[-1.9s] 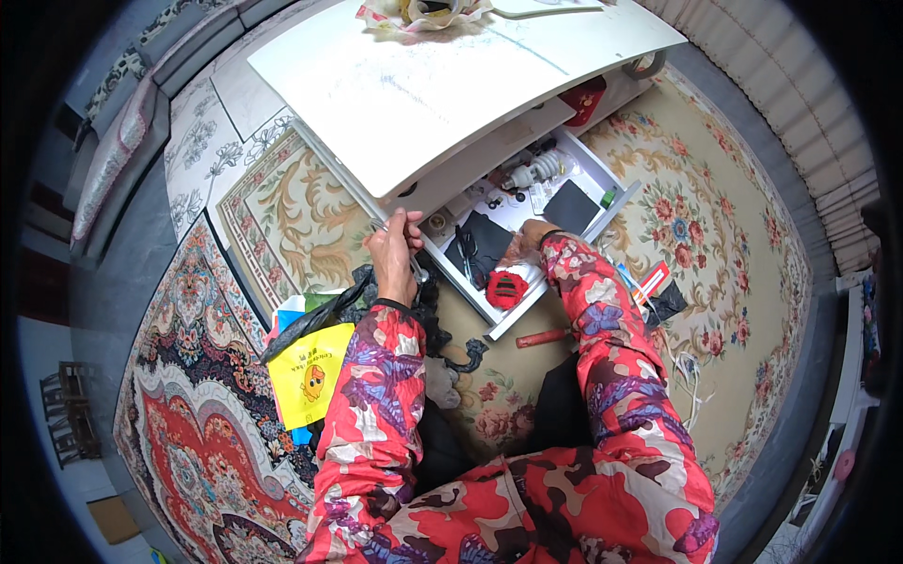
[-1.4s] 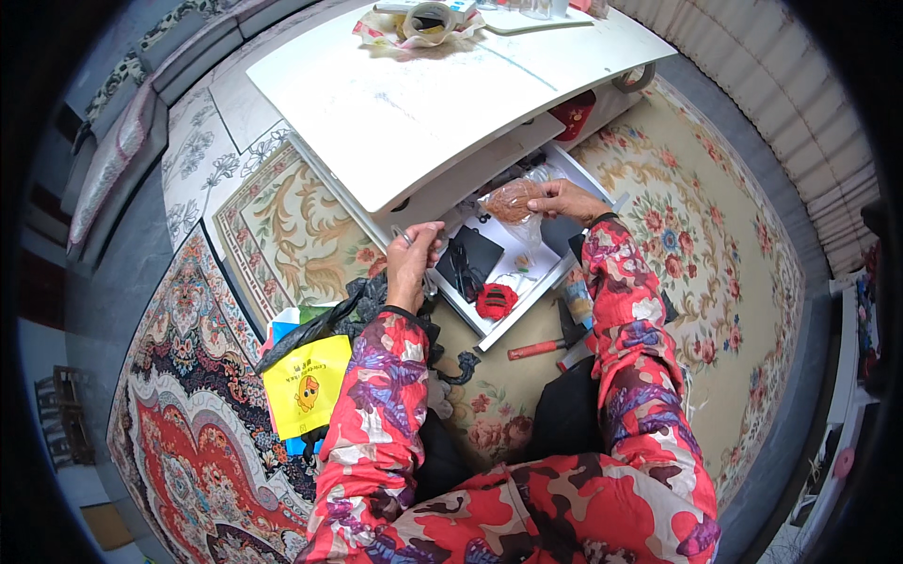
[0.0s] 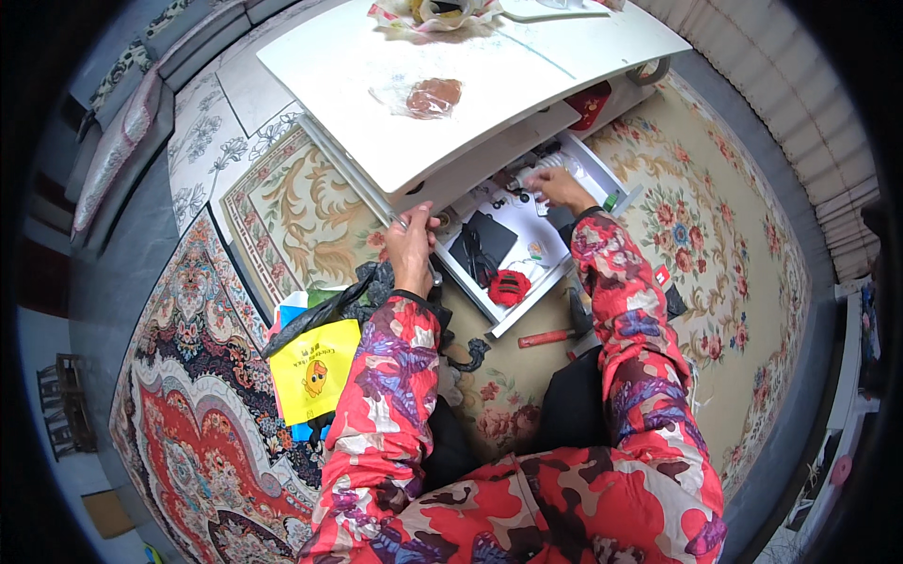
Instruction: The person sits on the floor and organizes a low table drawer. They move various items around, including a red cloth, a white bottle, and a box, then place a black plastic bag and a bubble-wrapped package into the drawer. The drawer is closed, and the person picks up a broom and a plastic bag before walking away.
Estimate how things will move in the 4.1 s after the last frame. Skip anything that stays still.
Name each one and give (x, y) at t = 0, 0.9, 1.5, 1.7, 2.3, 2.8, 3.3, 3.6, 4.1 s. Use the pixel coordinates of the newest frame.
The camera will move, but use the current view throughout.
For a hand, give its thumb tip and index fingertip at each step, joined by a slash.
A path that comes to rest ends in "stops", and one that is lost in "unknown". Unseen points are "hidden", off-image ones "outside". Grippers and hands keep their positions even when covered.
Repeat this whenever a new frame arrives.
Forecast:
black square sheet: (485, 243) (547, 199) stops
red cloth: (509, 288) (509, 288) (506, 290) (523, 217) (533, 198) stops
white flat packet: (533, 257) (533, 257) (533, 257) (533, 257) (503, 243) (543, 164) (582, 181) stops
right hand: (527, 183)/(524, 184) (570, 197)/(582, 187) (508, 295)/(513, 277) (525, 217)/(544, 217) (525, 221)/(519, 221) (572, 174)/(573, 181) (518, 221)/(513, 220) (515, 232)/(511, 222) (517, 188)/(513, 195)

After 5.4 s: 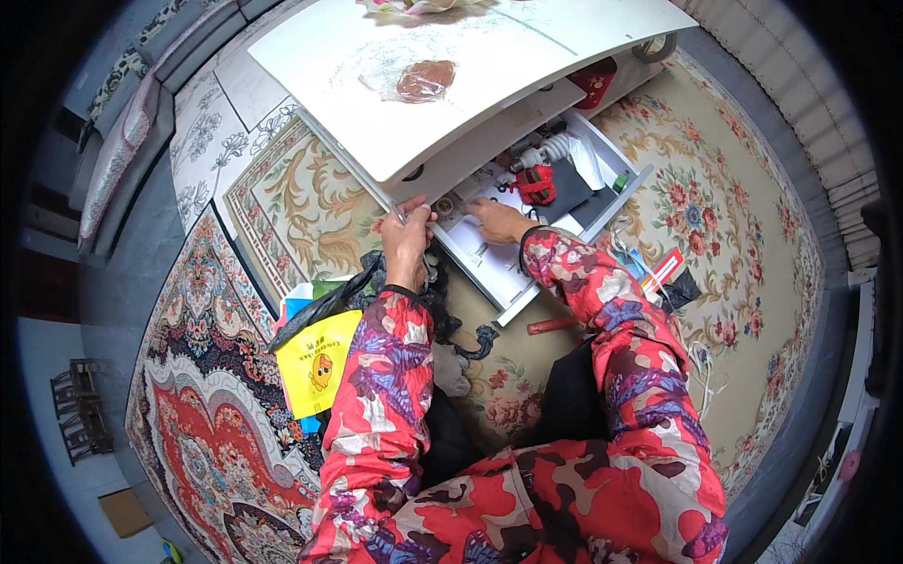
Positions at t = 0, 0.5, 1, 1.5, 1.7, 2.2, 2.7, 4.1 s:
red cloth: (535, 185) (535, 185) (535, 185) (535, 185) (535, 185) (527, 185) (545, 224) (545, 224)
white square lamp socket: (446, 209) (462, 208) (490, 204) (483, 197) (460, 208) (435, 224) (440, 227) (457, 237)
thin flexible metal lamp stem: (399, 216) (384, 222) (397, 216) (422, 213) (429, 213) (409, 210) (408, 213) hidden
left hand: (425, 208)/(425, 200) (409, 215)/(408, 208) (421, 209)/(421, 202) (451, 204)/(446, 200) (459, 197)/(450, 203) (433, 202)/(430, 205) (433, 200)/(428, 207) (426, 195)/(432, 225)
right hand: (484, 226)/(466, 215) (466, 225)/(454, 207) (495, 211)/(498, 194) (498, 185)/(495, 204) (478, 197)/(475, 212) (517, 190)/(522, 171) (544, 182)/(543, 166) (543, 187)/(544, 173)

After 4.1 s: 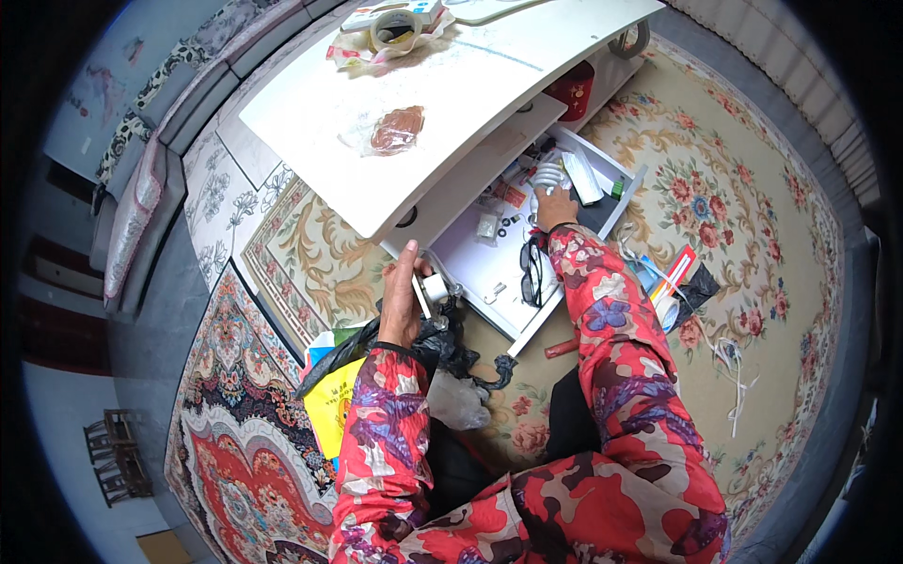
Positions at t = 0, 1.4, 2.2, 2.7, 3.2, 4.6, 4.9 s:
white square lamp socket: (429, 290) (447, 277) (442, 297) (426, 312) (441, 304) (426, 314) (434, 317)
white spiral light bulb: (547, 172) (481, 221) (451, 271) (440, 283) (453, 274) (439, 285) (447, 286)
thin flexible metal lamp stem: hidden (416, 250) (415, 263) (403, 278) (418, 270) (403, 280) (415, 280)
small blue cloth piece: hidden hidden hidden hidden (503, 209) (516, 169) hidden
left hand: (412, 244)/(424, 270) (440, 251)/(439, 230) (445, 257)/(442, 254) (430, 272)/(429, 270) (445, 266)/(445, 265) (431, 275)/(431, 274) (442, 277)/(440, 274)
right hand: (540, 209)/(539, 194) (477, 173)/(480, 211) (482, 213)/(486, 222) (500, 191)/(511, 163) (519, 222)/(511, 214) (520, 200)/(521, 178) (532, 182)/(535, 171)

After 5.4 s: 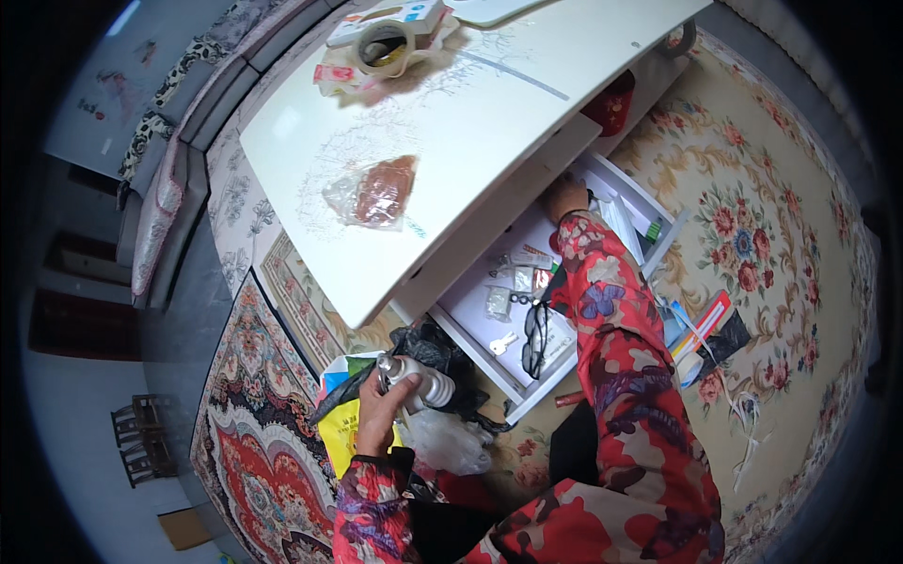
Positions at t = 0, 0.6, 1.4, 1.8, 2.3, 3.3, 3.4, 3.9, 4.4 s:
black square sheet: hidden (572, 277) (577, 263) (584, 241) (582, 198) (589, 238) (587, 239) (579, 208) (571, 192)
black square sheet: (617, 268) (617, 268) (617, 268) (590, 278) (595, 261) (593, 230) (592, 230) (577, 215) (567, 198)
white square lamp socket: (411, 402) (449, 368) (443, 363) (441, 367) stops
white spiral light bulb: (419, 381) (462, 336) (449, 332) stops
thin flexible metal lamp stem: (382, 379) (423, 331) (410, 321) (410, 326) stops
left hand: (413, 378)/(410, 363) (452, 329)/(451, 318) (440, 321)/(441, 310) (440, 325)/(442, 314) (440, 323)/(443, 314) (443, 330)/(444, 321) stops
right hand: (539, 192)/(544, 169) (572, 251)/(575, 238) (595, 264)/(589, 237) (608, 220)/(616, 198) (604, 187)/(631, 146) (614, 228)/(630, 217) (613, 226)/(632, 212) (597, 205)/(603, 209) (587, 198)/(600, 179)

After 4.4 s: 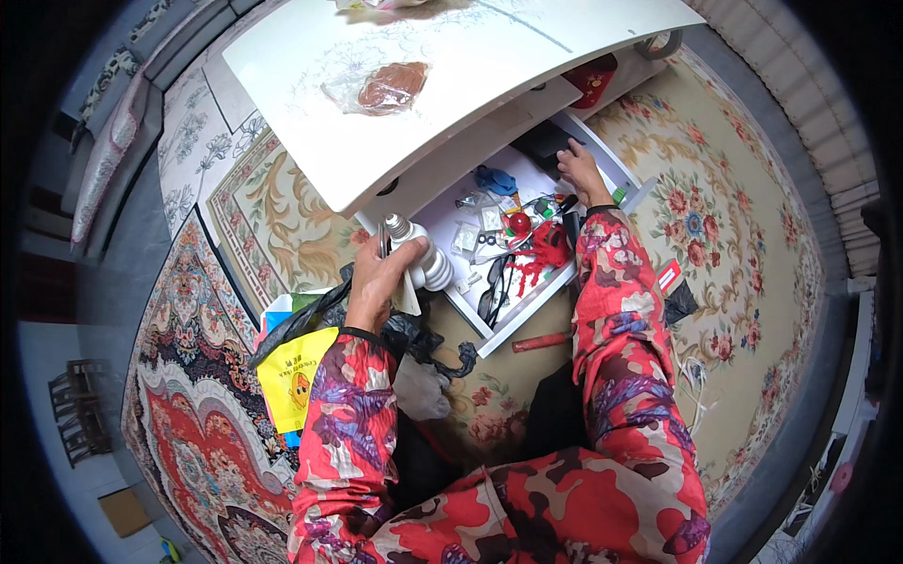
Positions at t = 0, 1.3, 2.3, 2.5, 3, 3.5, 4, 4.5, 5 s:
red cloth: (547, 245) (599, 105) (569, 162) (535, 182) stops
white flat packet: (560, 244) (560, 244) (560, 244) (560, 244) (555, 194) (568, 175) (585, 210) stops
white spiral light bulb: (420, 255) (408, 268) (406, 267) (404, 264) (403, 259) (406, 256) (398, 256) (393, 260) (388, 256)
small blue cloth piece: (495, 180) (495, 180) (495, 180) (495, 180) (495, 180) (495, 180) (495, 180) (475, 187) (517, 230)
left hand: (421, 241)/(415, 235) (427, 230)/(424, 223) (418, 228)/(415, 223) (416, 228)/(415, 226) (419, 228)/(418, 223) (418, 227)/(416, 224) (414, 225)/(413, 221) (408, 229)/(407, 226) (408, 230)/(407, 226)
right hand: (556, 155)/(568, 142) (625, 108)/(619, 97) (598, 141)/(612, 145) (581, 190)/(585, 168) (593, 172)/(595, 171) (600, 169)/(603, 163) (538, 245)/(522, 241) (486, 210)/(476, 180) (525, 273)/(513, 261)

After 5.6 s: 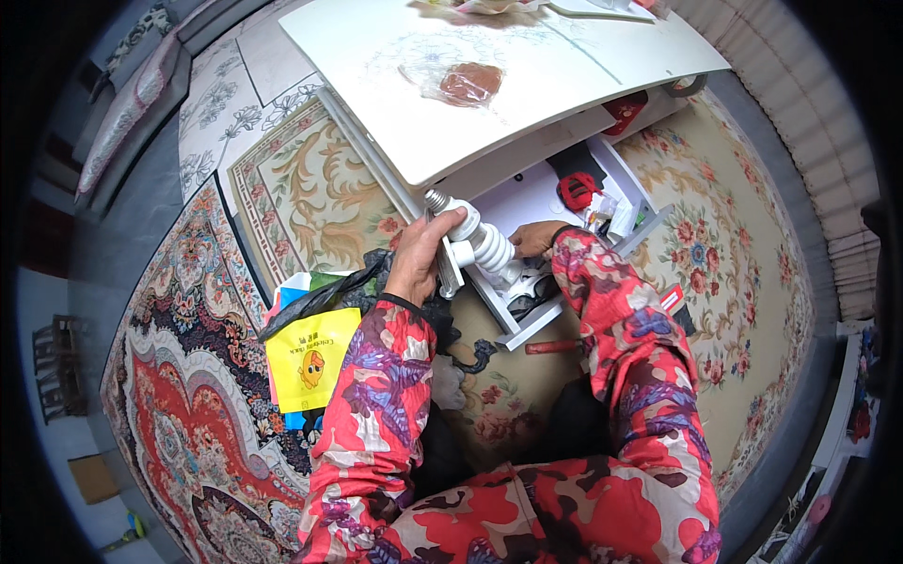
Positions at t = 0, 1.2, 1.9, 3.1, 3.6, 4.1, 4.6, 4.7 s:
white square lamp socket: (451, 264) (455, 242) (500, 208) (465, 218) (465, 218) (465, 218) hidden hidden
white spiral light bulb: (474, 234) (533, 209) stops
thin flexible metal lamp stem: (429, 220) (442, 286) (396, 224) (470, 201) (490, 218) (498, 198) stops
left hand: (458, 211)/(465, 213) (424, 189)/(438, 208) (417, 213)/(420, 207) (439, 208)/(447, 209) (455, 218)/(437, 199) (454, 222)/(443, 208) (477, 227)/(468, 213) (477, 229)/(468, 214)
right hand: (508, 259)/(506, 257) (497, 218)/(493, 207) (500, 216)/(493, 222) (505, 253)/(475, 242) (530, 249)/(517, 245) (473, 246)/(484, 206) (572, 271)/(565, 266) (570, 264)/(555, 242)

